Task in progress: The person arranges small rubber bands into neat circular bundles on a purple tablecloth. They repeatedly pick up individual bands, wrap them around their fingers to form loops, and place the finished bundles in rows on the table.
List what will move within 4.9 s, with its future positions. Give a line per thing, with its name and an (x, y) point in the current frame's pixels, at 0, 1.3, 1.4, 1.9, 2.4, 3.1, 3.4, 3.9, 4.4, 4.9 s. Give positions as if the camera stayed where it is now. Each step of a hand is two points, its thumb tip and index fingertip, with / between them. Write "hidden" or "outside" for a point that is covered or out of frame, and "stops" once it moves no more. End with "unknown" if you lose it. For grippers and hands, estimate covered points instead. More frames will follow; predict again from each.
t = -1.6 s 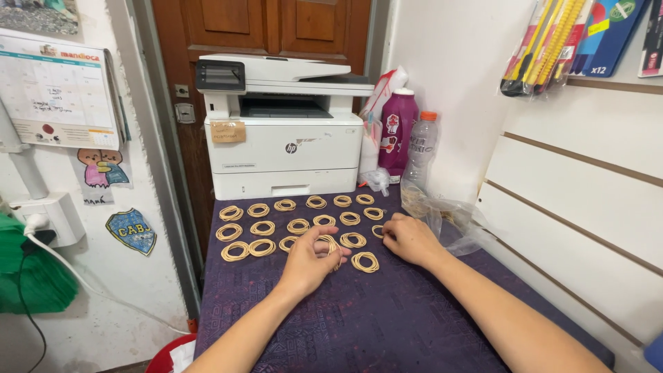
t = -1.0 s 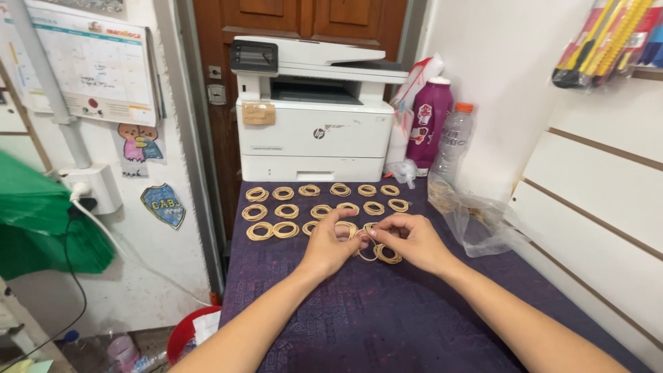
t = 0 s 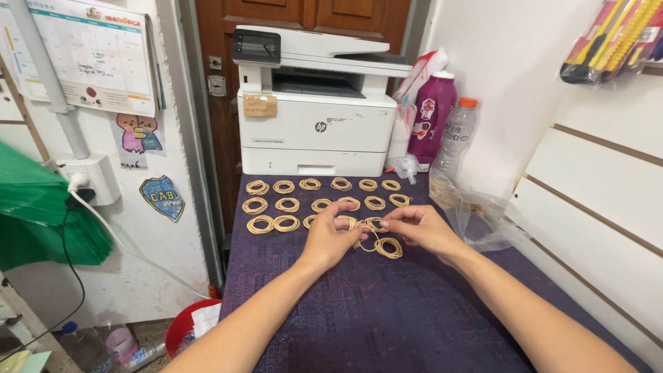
bunch of loose rubber bands: (360, 234) (354, 231) (353, 232) (352, 232) (357, 229) (354, 227) (353, 227) (352, 229) (350, 230) (347, 225)
single rubber band: (373, 228) (405, 218) (405, 218) hidden hidden hidden hidden hidden hidden hidden
single rubber band: hidden hidden hidden hidden (370, 232) (389, 213) (404, 215) (404, 218) (403, 219) hidden
left hand: (360, 233)/(356, 207) (362, 232)/(356, 208) (358, 233)/(355, 209) (356, 230)/(352, 209) (365, 236)/(366, 215) (361, 235)/(364, 215) (360, 235)/(361, 213) (358, 234)/(360, 216) (347, 228)/(353, 215) (350, 226)/(348, 206)
right hand: (385, 225)/(381, 224) (413, 214)/(411, 210) (414, 216)/(413, 213) (398, 212)/(396, 206) (380, 236)/(375, 229) (401, 211)/(400, 209) (410, 210)/(410, 207) (417, 215)/(417, 210) (414, 216)/(414, 213) (373, 230)/(371, 225)

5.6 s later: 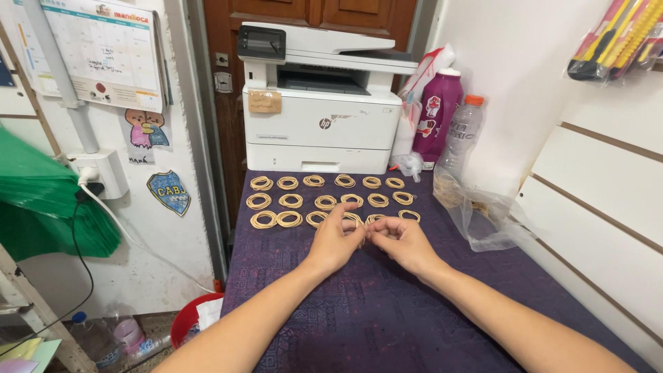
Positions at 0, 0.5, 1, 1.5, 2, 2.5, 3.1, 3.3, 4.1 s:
single rubber band: (367, 230) (400, 207) (407, 215) (406, 215) hidden hidden hidden hidden hidden
single rubber band: hidden hidden hidden hidden hidden (365, 228) (375, 242) (386, 235) (409, 216)
left hand: (365, 230)/(359, 208) (366, 230)/(360, 208) (366, 231)/(364, 209) (366, 232)/(364, 209) (360, 234)/(358, 205) (367, 238)/(360, 208) (373, 243)/(363, 210) (372, 240)/(361, 209) (362, 224)/(360, 207)
right hand: (366, 235)/(364, 231) (400, 209)/(396, 205) (415, 215)/(414, 212) (416, 223)/(413, 219) (399, 217)/(395, 212) (371, 230)/(368, 222) (376, 245)/(373, 241) (388, 226)/(386, 223) (413, 210)/(410, 206)

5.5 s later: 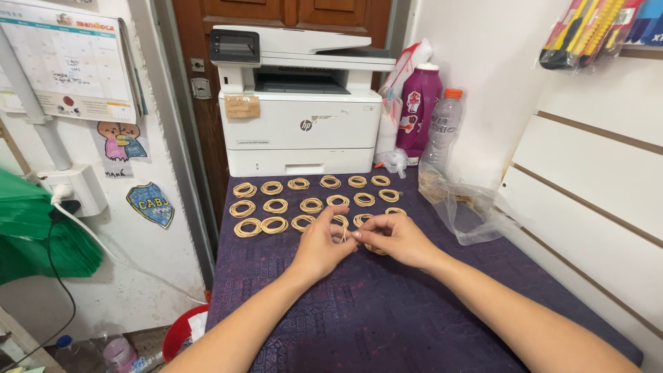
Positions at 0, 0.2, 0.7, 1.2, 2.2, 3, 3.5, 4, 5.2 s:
single rubber band: (351, 237) (357, 243) (386, 209) (395, 213) hidden hidden hidden hidden hidden
single rubber band: hidden hidden hidden hidden (359, 222) (364, 222) (403, 203) (394, 214) hidden
right hand: (357, 237)/(354, 238) (359, 239)/(354, 238) (393, 203)/(391, 199) (400, 211)/(397, 209) (371, 224)/(368, 219) (375, 214)/(373, 212) (405, 205)/(406, 202) (401, 219)/(398, 215) (361, 236)/(357, 235)

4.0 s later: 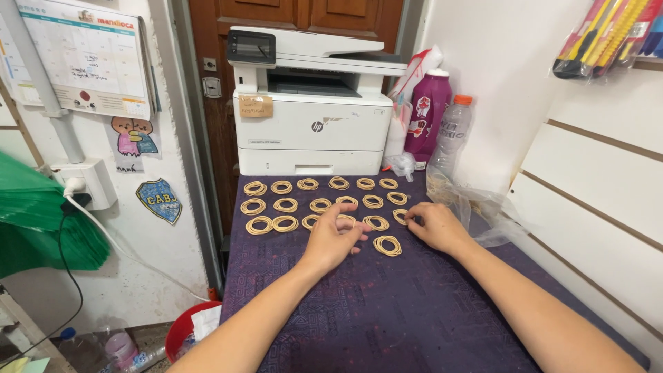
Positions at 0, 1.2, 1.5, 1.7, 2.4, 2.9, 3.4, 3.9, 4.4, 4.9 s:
coiled rubber band bundle: (387, 246) (387, 246) (387, 246) (387, 246) (387, 246) (387, 250) (420, 242) stops
single rubber band: hidden (369, 234) (386, 216) (411, 201) hidden hidden hidden hidden hidden hidden
left hand: (360, 231)/(356, 208) (368, 245)/(370, 215) (364, 237)/(367, 209) (364, 238)/(366, 211) (363, 240)/(364, 209) (363, 242)/(365, 213) (363, 243)/(364, 214) (365, 241)/(367, 210) (365, 242)/(365, 213) (361, 243)/(363, 216)
right hand: (409, 222)/(406, 218) (371, 237)/(366, 236) (394, 210)/(391, 210) (415, 207)/(416, 202) (385, 248)/(389, 238) (386, 250)/(392, 245) (420, 240)/(419, 227) (415, 236)/(419, 228) (421, 205)/(422, 198) (469, 220)/(474, 223)

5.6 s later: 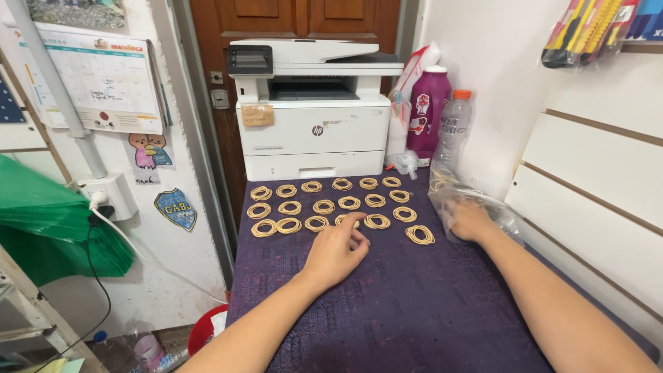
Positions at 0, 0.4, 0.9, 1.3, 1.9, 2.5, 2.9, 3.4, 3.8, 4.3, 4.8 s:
small bunch of rubber bands: hidden hidden hidden hidden hidden (395, 230) (379, 233) (373, 244) (361, 244) stops
left hand: (362, 245)/(365, 218) (362, 245)/(366, 219) (364, 245)/(366, 220) (364, 243)/(368, 220) (364, 244)/(369, 223) (373, 243)/(364, 211) (367, 225)/(367, 216) (373, 235)/(363, 214) (365, 230)/(363, 220) stops
right hand: (443, 215)/(444, 203) (433, 211)/(445, 207) (440, 212)/(448, 209) (447, 216)/(449, 201) (448, 201)/(454, 202) (403, 226)/(399, 222) (379, 229)/(379, 224) (375, 234)/(372, 230) (475, 224)/(479, 236) (467, 216)/(472, 214) (449, 218)/(455, 203)

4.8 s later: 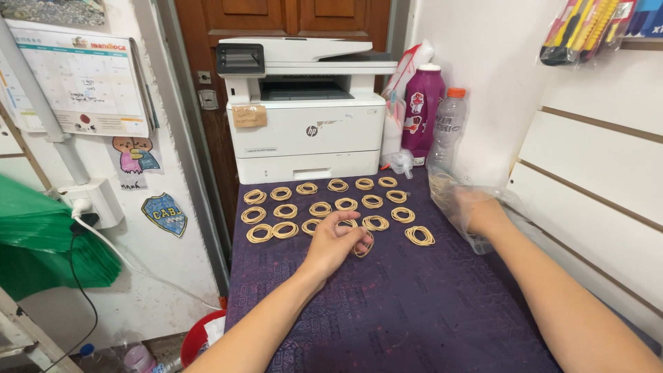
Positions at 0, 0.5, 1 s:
thick bunch of rubber bands: hidden (455, 211) (393, 246)
left hand: (364, 230)/(357, 215) (365, 225)/(360, 214) (389, 257)/(371, 221)
right hand: (448, 217)/(454, 202) (462, 216)/(459, 201) (395, 241)/(394, 229)

